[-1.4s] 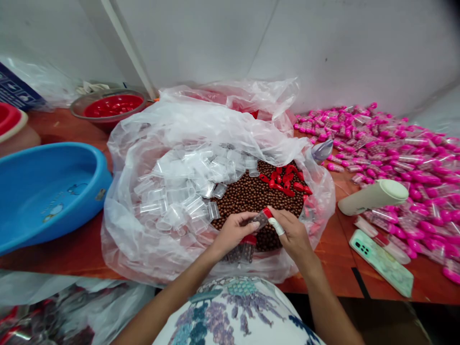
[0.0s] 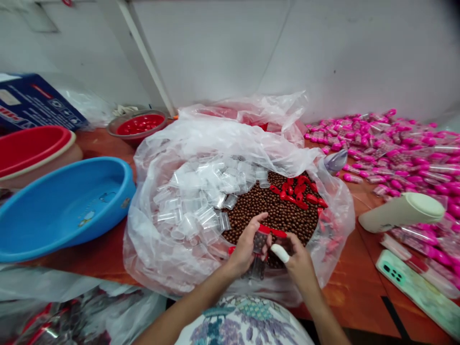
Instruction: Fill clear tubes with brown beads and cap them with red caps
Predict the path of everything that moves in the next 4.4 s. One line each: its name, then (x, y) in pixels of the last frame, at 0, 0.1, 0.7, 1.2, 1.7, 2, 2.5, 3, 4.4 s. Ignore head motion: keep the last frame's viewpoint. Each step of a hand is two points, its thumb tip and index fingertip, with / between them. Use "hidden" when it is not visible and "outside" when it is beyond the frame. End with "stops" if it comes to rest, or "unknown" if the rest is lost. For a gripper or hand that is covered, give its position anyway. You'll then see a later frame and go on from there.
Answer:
bunch of bead-filled tubes with red caps: (262, 241) (263, 241) (266, 245) (247, 254) (245, 258) (248, 258) (217, 264) outside hidden
left hand: (258, 222)/(267, 215) (260, 224)/(268, 216) (267, 224)/(273, 220) (242, 232)/(250, 231) (248, 268)/(238, 248) (250, 268)/(247, 242) (214, 294)/(211, 244) outside (237, 202)/(236, 198)
right hand: (273, 246)/(276, 232) (278, 242)/(275, 234) (265, 252)/(270, 227) (270, 260)/(271, 236) (256, 277)/(255, 244) (250, 276)/(257, 239) (220, 282)/(222, 239) outside (280, 286)/(270, 272)

